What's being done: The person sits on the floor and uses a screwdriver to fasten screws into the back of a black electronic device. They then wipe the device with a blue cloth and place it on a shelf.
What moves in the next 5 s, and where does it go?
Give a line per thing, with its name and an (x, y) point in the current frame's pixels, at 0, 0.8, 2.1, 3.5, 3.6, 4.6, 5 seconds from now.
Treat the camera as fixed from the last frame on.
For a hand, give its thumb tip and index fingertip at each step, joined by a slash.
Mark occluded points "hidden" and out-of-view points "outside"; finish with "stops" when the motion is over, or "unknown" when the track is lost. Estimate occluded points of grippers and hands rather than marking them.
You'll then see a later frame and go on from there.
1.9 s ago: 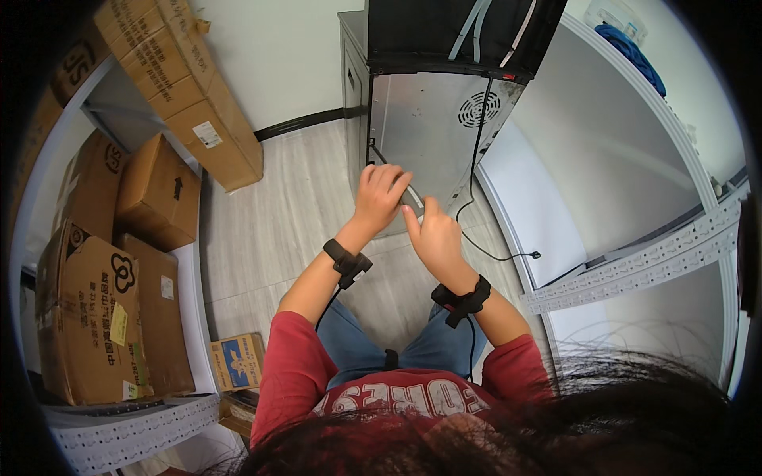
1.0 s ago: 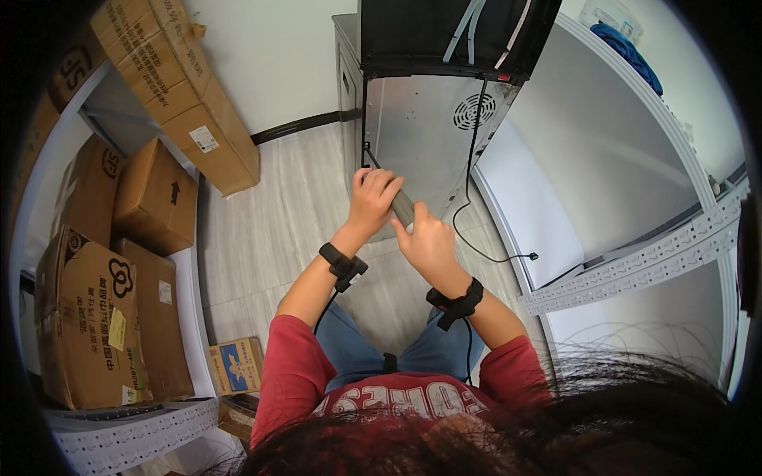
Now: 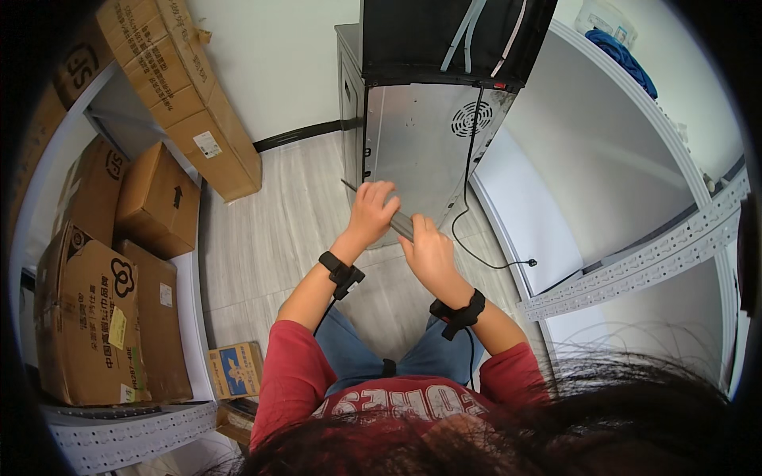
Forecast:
grey electric screwdriver: (400, 223) (477, 211) (695, 155) (673, 129) stops
blue cloth: (621, 59) (621, 59) (621, 59) (624, 70) (620, 69) (677, 52) hidden
left hand: (393, 206)/(397, 201) (467, 203)/(484, 185) (683, 159)/(681, 150) (606, 76)/(604, 48) (601, 75)/(599, 49) unknown
right hand: (401, 239)/(416, 228) (469, 236)/(478, 222) (680, 179)/(687, 175) (630, 104)/(638, 105) (628, 103)/(636, 103) (673, 110)/(690, 113) unknown

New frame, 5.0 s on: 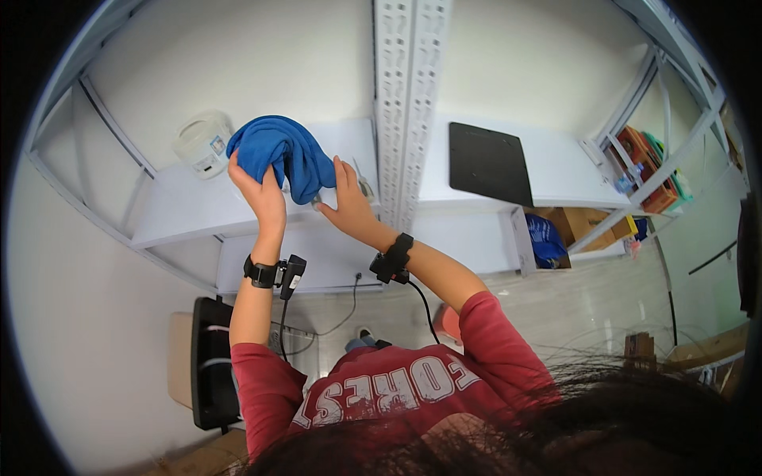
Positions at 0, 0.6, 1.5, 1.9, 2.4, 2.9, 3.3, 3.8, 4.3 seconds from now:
blue cloth: (282, 152) (493, 266) (504, 322) (497, 329) (531, 278) (570, 235) (575, 168) (517, 168) (494, 152)
left hand: (266, 162)/(239, 149) (462, 266)/(466, 230) (491, 291)/(476, 289) (505, 298)/(487, 301) (507, 295)/(500, 243) (545, 224)/(538, 212) (550, 187)/(543, 162) (478, 185)/(477, 161) (480, 193)/(470, 174)
right hand: (321, 208)/(338, 158) (469, 272)/(498, 239) (520, 299)/(536, 285) (486, 324)/(510, 290) (531, 284)/(542, 263) (563, 262)/(581, 222) (554, 191)/(575, 163) (509, 189)/(522, 154) (489, 177)/(490, 152)

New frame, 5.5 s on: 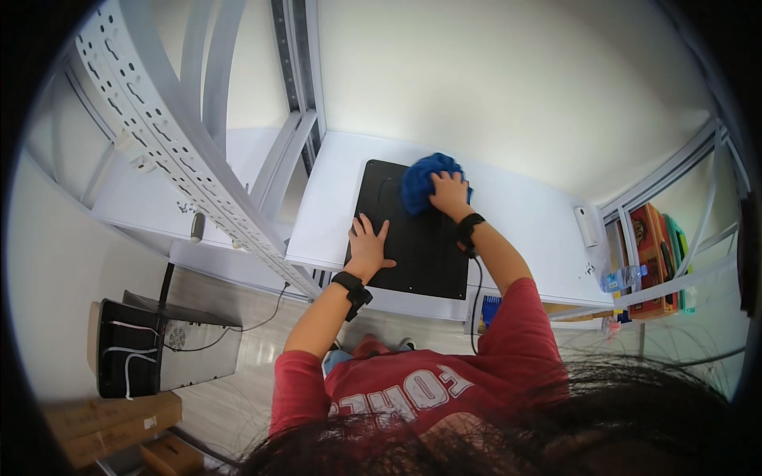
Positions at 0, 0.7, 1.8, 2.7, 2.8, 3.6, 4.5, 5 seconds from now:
blue cloth: (429, 181) (414, 190) (449, 225) (382, 229) (388, 213) (467, 213) (502, 181) (445, 156)
black plastic cover panel: (410, 230) (410, 230) (410, 230) (410, 230) (410, 230) (410, 230) (439, 155) (404, 179)
left hand: (393, 265)/(386, 221) (394, 263)/(390, 225) (376, 268)/(368, 222) (367, 281)/(357, 226) (367, 280)/(356, 225) (387, 286)/(389, 241) (407, 185)/(394, 183) (365, 189)/(364, 192)
right hand: (432, 196)/(431, 177) (417, 213)/(418, 188) (459, 247)/(460, 216) (398, 250)/(390, 223) (402, 235)/(398, 209) (479, 227)/(484, 206) (500, 210)/(522, 191) (439, 186)/(456, 164)

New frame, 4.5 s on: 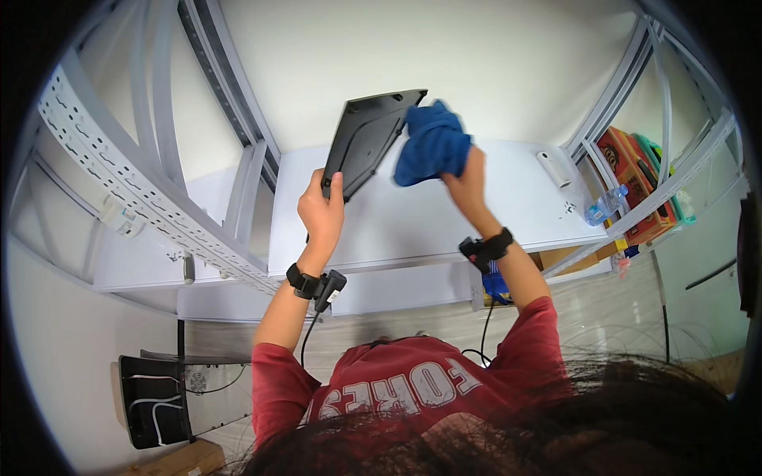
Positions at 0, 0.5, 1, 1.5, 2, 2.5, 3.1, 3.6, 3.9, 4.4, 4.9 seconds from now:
blue cloth: (432, 143) (374, 139) (378, 124) (339, 204) (335, 157) (400, 173) (394, 181) (389, 187) stops
black plastic cover panel: (368, 140) (344, 171) (342, 179) (341, 160) (351, 166) (348, 147) (387, 212) (313, 468) outside (226, 452) (189, 449)
left hand: (341, 174)/(332, 177) (307, 189)/(310, 193) (294, 197)/(303, 208) (299, 202)/(311, 210) (319, 201)/(322, 221) (321, 203)/(322, 222) (369, 290)/(371, 277) outside outside outside (185, 452)/(178, 459)
right hand: (444, 171)/(457, 146) (379, 168)/(388, 144) (386, 148)/(394, 129) (354, 231)/(354, 212) (360, 191)/(361, 174) (407, 192)/(410, 166) (435, 186)/(426, 182) (350, 389)/(332, 388) (264, 466)/(250, 450) (242, 434)/(228, 422) (200, 377)/(183, 367)

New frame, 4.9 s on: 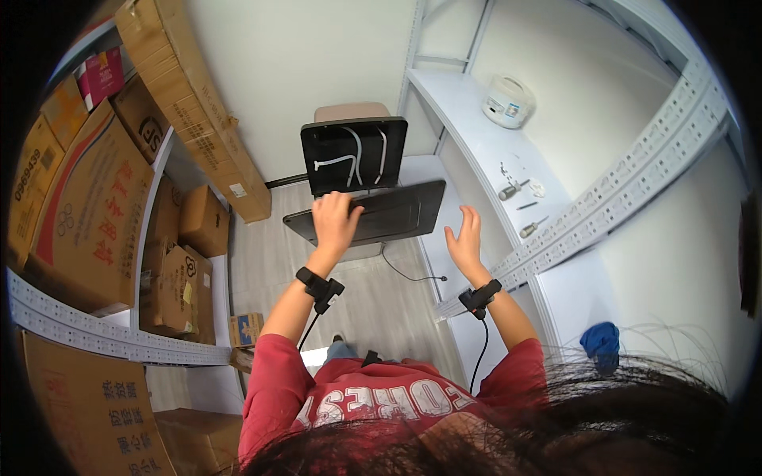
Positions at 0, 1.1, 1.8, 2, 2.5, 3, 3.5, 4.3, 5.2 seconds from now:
black plastic cover panel: (371, 215) (327, 209) (323, 194) (321, 193) (323, 195) (325, 197) (326, 198) (327, 200) (341, 201)
white hose with T-connector: (343, 158) (339, 157) (341, 138) (339, 134) (334, 126) (329, 121) (328, 111) (332, 99) (343, 83)
left hand: (361, 208)/(352, 199) (320, 208)/(324, 203) (333, 180)/(333, 152) (334, 177)/(333, 146) (332, 172)/(326, 144) (332, 171)/(328, 144) (332, 172)/(328, 145) (334, 172)/(328, 144) (351, 179)/(341, 177)
right hand: (450, 227)/(460, 209) (347, 180)/(339, 173) (344, 150)/(352, 153) (340, 149)/(348, 152) (342, 155)/(341, 153) (339, 163)/(332, 150) (340, 159)/(334, 146) (338, 164)/(336, 148) (373, 171)/(373, 163)

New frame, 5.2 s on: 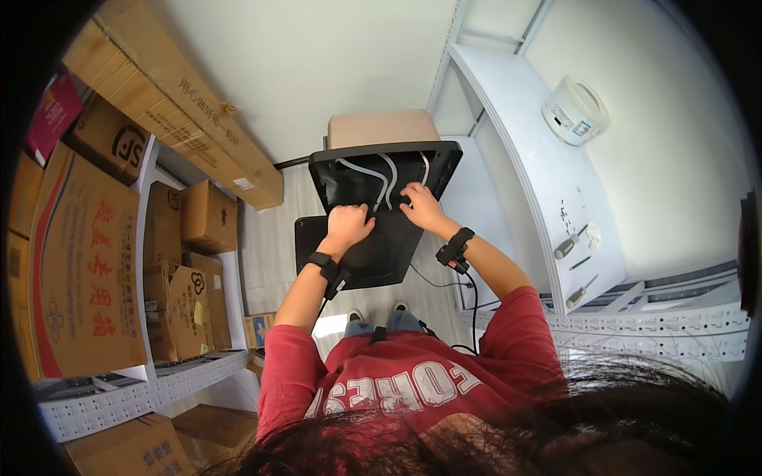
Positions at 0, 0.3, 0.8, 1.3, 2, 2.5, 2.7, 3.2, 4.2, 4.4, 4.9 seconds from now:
black plastic cover panel: (361, 251) (380, 256) (396, 219) (385, 195) (380, 189) (382, 185) (388, 183) (382, 185) stops
left hand: (374, 221)/(360, 217) (391, 244)/(380, 239) (359, 223)/(356, 208) (327, 194)/(300, 177) (323, 190)/(311, 192) (322, 187)/(309, 172) (361, 183)/(360, 153) (413, 182)/(425, 155) (410, 175)/(418, 157) (404, 172)/(412, 155) (402, 174)/(408, 153)
right hand: (402, 207)/(402, 193) (422, 247)/(423, 238) (438, 220)/(443, 216) (439, 184)/(443, 178) (435, 172)/(438, 164) (435, 166)/(451, 137) (437, 170)/(453, 138) (435, 169)/(457, 136) (437, 173)/(449, 150) (439, 165)/(455, 143) (443, 159)/(452, 140)

